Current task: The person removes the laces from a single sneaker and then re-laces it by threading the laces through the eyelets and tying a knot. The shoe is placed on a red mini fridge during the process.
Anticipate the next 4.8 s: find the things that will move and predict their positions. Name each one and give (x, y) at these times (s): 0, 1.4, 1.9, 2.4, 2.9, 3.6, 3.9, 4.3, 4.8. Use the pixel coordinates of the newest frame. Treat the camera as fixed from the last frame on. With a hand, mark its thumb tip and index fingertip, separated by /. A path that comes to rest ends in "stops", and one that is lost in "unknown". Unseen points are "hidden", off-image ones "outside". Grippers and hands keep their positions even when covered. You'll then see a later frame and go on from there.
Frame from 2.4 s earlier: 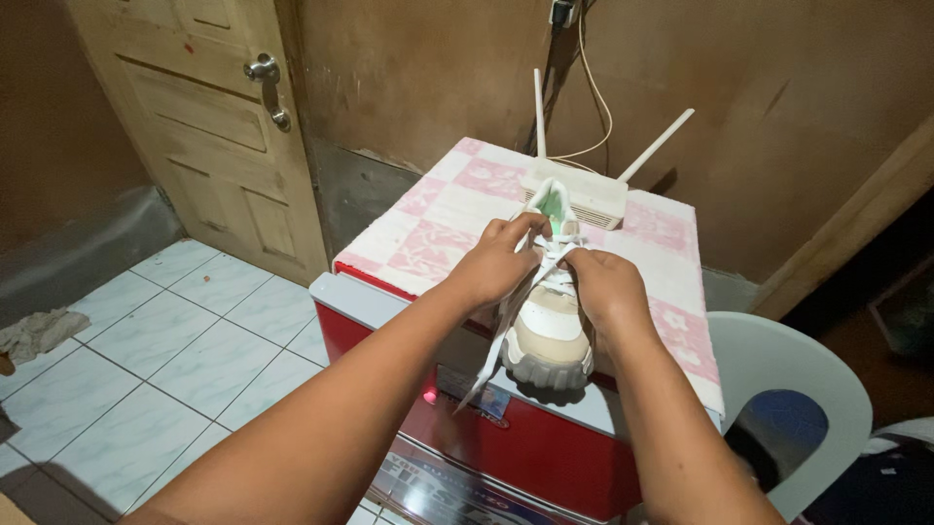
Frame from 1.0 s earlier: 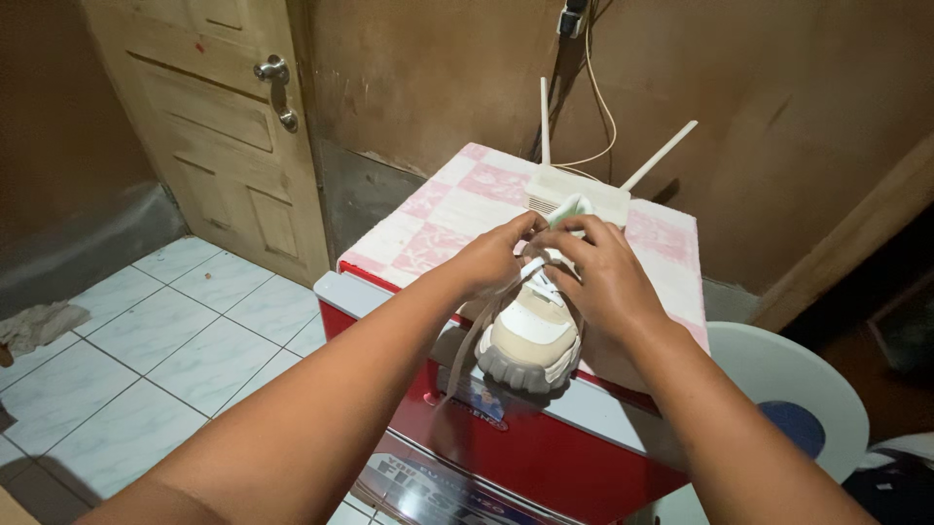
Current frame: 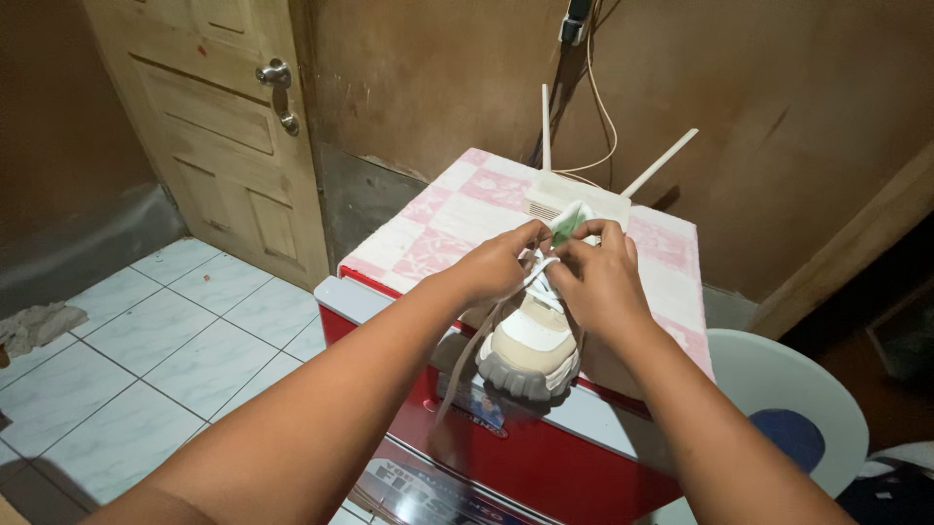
beige and white sneaker: (537, 312) (549, 306) (549, 307) (549, 308) (550, 310) (555, 320) (557, 315) (552, 307) (542, 312)
white shoelace: (539, 280) (587, 273) (627, 258) (597, 266) (622, 278) (624, 287) (603, 289) (594, 295) (606, 338)
left hand: (528, 265)/(545, 252) (542, 254)/(544, 242) (609, 254)/(611, 268) (556, 262)/(568, 255) (597, 291)/(593, 282) (635, 277)/(623, 277) (587, 296)/(580, 291) (544, 300)/(540, 295) (588, 281)/(598, 279)
right hand: (555, 270)/(559, 256) (679, 265)/(666, 266) (687, 234)/(668, 237) (738, 238)/(726, 241) (754, 258)/(742, 259) (667, 270)/(648, 281) (692, 262)/(671, 267) (746, 285)/(729, 282) (737, 283)/(715, 275)

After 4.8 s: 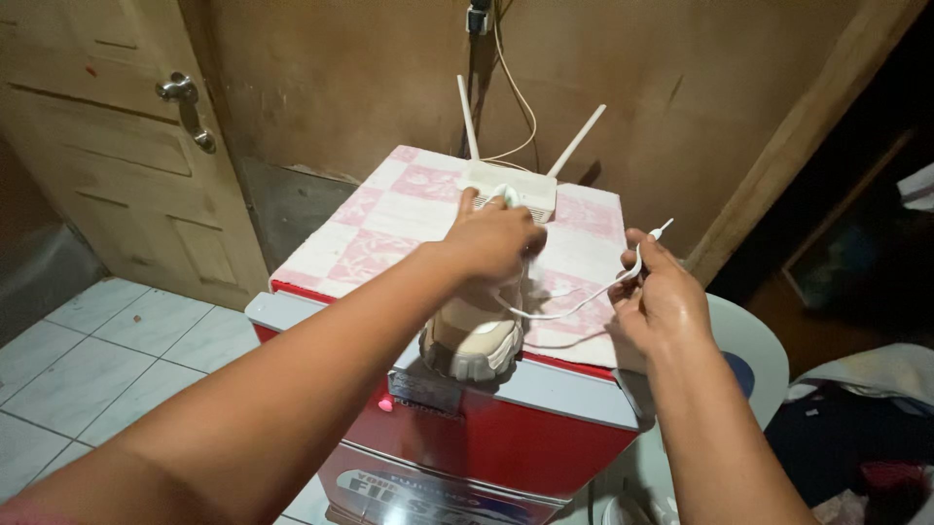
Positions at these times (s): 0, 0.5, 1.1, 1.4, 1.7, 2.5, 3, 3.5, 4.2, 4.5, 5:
beige and white sneaker: (480, 296) (482, 292) (492, 296) (499, 297) (486, 297) (480, 292) (483, 291) (485, 294) (469, 290) stops
white shoelace: (543, 312) (484, 267) (506, 295) (509, 304) (504, 288) (506, 290) (488, 257) (484, 269) (481, 247) (485, 255) (478, 266)
left hand: (519, 260)/(529, 256) (374, 195)/(388, 220) (495, 248)/(491, 238) (479, 249)/(477, 241) (486, 253)/(496, 244) (494, 234)/(485, 222) (453, 149)/(456, 151) (473, 237)/(461, 226) (466, 189)/(477, 200) (462, 155)/(470, 171) (460, 251)/(457, 236)
right hand: (650, 242)/(630, 238) (568, 236)/(551, 242) (520, 253)/(525, 253) (514, 253)/(522, 250) (514, 254)/(516, 256) (503, 256)/(520, 266) (503, 258)/(520, 279) (498, 264)/(518, 279) (487, 274)/(496, 263) (467, 295)/(512, 257) (472, 298)/(512, 262)

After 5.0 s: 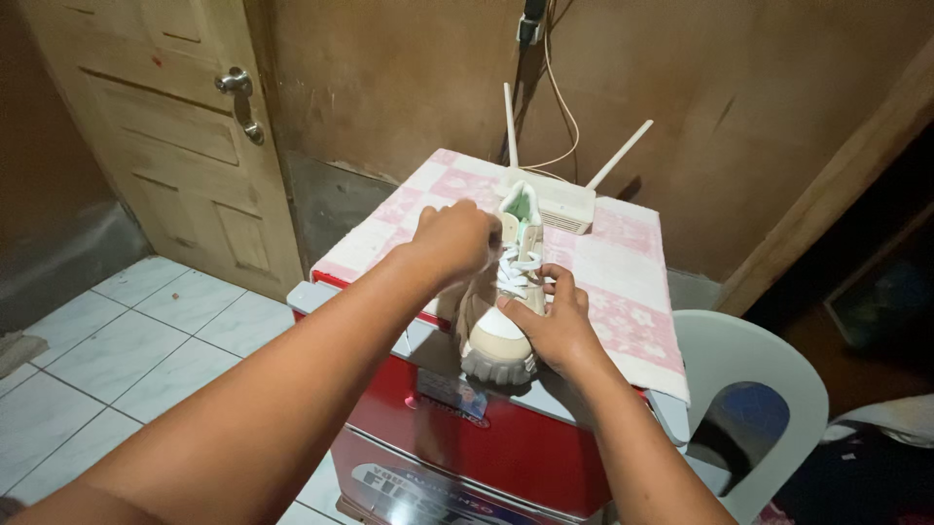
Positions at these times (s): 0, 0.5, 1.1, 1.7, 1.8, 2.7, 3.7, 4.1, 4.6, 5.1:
left hand: (496, 255)/(494, 240) (512, 249)/(515, 249) (493, 252)/(484, 235) (501, 236)/(516, 214) (506, 243)/(523, 224) (493, 248)/(512, 228) (492, 248)/(511, 231) (481, 248)/(505, 233) (492, 247)/(509, 231) (494, 249)/(508, 231)
right hand: (505, 303)/(547, 270) (507, 304)/(546, 268) (533, 263)/(535, 258) (515, 269)/(529, 263) (528, 270)/(538, 268) (507, 266)/(521, 262) (512, 258)/(517, 243) (519, 251)/(530, 246) (521, 268)/(516, 254) (512, 274)/(512, 259)

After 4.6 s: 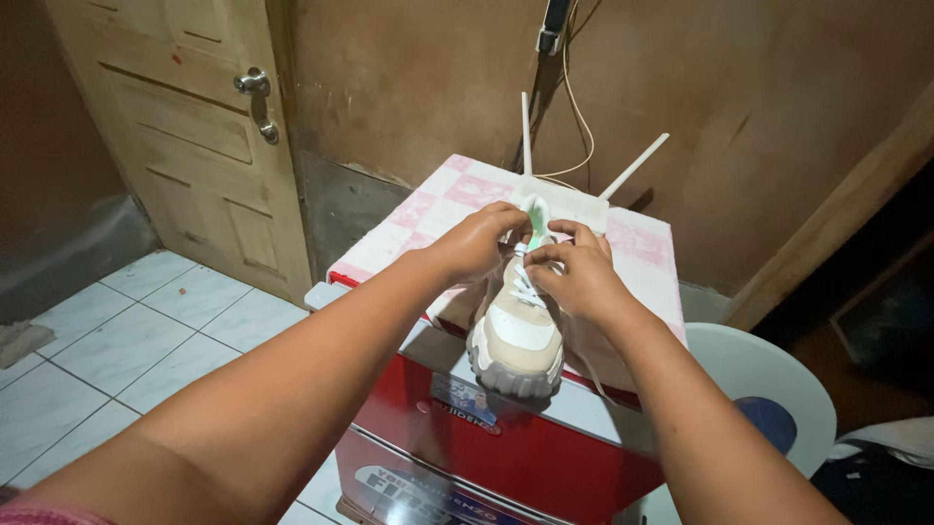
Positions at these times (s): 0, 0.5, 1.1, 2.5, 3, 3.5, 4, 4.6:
white shoelace: (522, 280) (517, 280) (520, 286) (534, 275) (533, 273) (533, 272) (533, 269) (552, 231)
left hand: (506, 254)/(523, 239) (508, 257)/(522, 239) (506, 258)/(525, 242) (515, 250)/(506, 248) (500, 184)/(495, 214) (455, 205)/(445, 236) (464, 150)/(483, 170) (599, 179)/(604, 194)
right hand: (533, 277)/(529, 262) (525, 282)/(525, 267) (525, 263)/(528, 265) (582, 230)/(572, 241) (625, 217)/(615, 239) (666, 217)/(656, 205) (664, 195)/(654, 197) (660, 156)/(640, 151)

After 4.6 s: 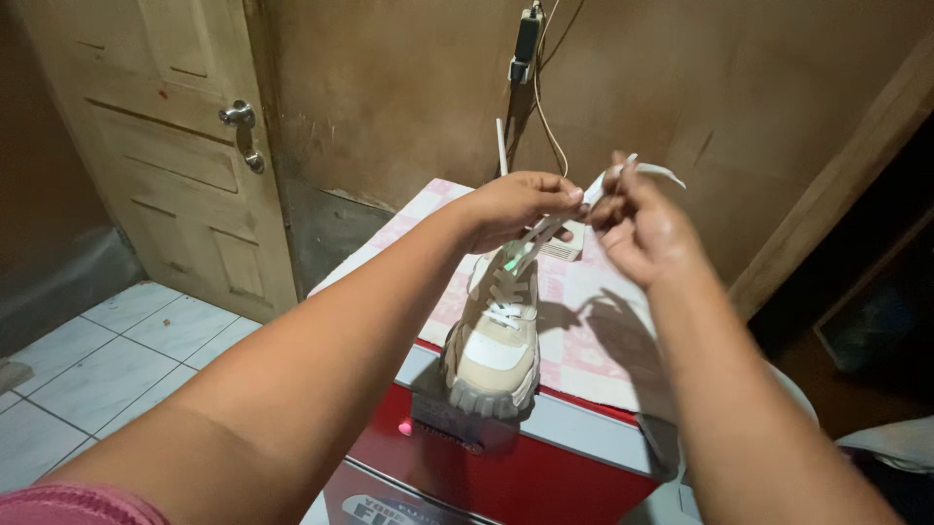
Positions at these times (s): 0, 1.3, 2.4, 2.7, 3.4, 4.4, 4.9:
white shoelace: (534, 245) (548, 247) (545, 256) (534, 263) (523, 266) (516, 284) (522, 256)
left hand: (577, 193)/(583, 208) (540, 266)/(529, 260) (533, 291)/(527, 282) (515, 308)/(510, 297) (510, 195)/(518, 206) (475, 160)/(488, 168) (516, 187)/(532, 194)
right hand: (634, 169)/(615, 165) (594, 179)/(576, 187) (575, 160)/(561, 174) (567, 167)/(552, 181) (668, 152)/(648, 155) (572, 273)/(563, 299) (576, 135)/(553, 142)

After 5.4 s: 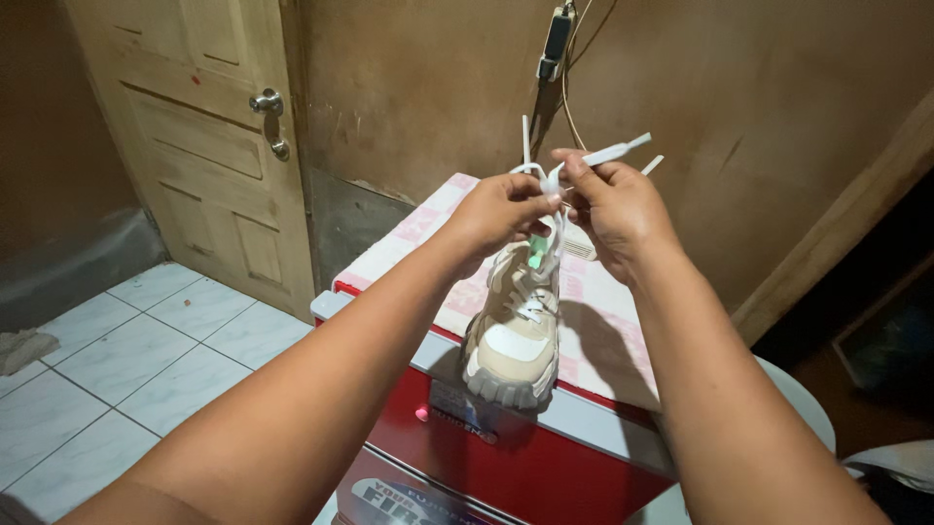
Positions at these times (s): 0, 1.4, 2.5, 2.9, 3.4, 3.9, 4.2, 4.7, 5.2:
white shoelace: (550, 241) (532, 284) (521, 286) (531, 284) (538, 287) (541, 285) (541, 284) (536, 284) (544, 280)
left hand: (558, 198)/(559, 204) (507, 270)/(513, 248) (508, 263)/(530, 245) (510, 266)/(524, 246) (530, 265)/(531, 255) (536, 266)/(531, 256) (535, 251)/(529, 245) (532, 250)/(528, 243) (548, 255)/(546, 243)
right hand: (572, 157)/(555, 160) (622, 303)/(647, 299) (529, 279)/(532, 266) (547, 273)/(550, 268) (555, 276)/(559, 268) (557, 251)/(547, 240) (554, 261)/(548, 251) (546, 256)/(541, 258) (567, 234)/(561, 249)

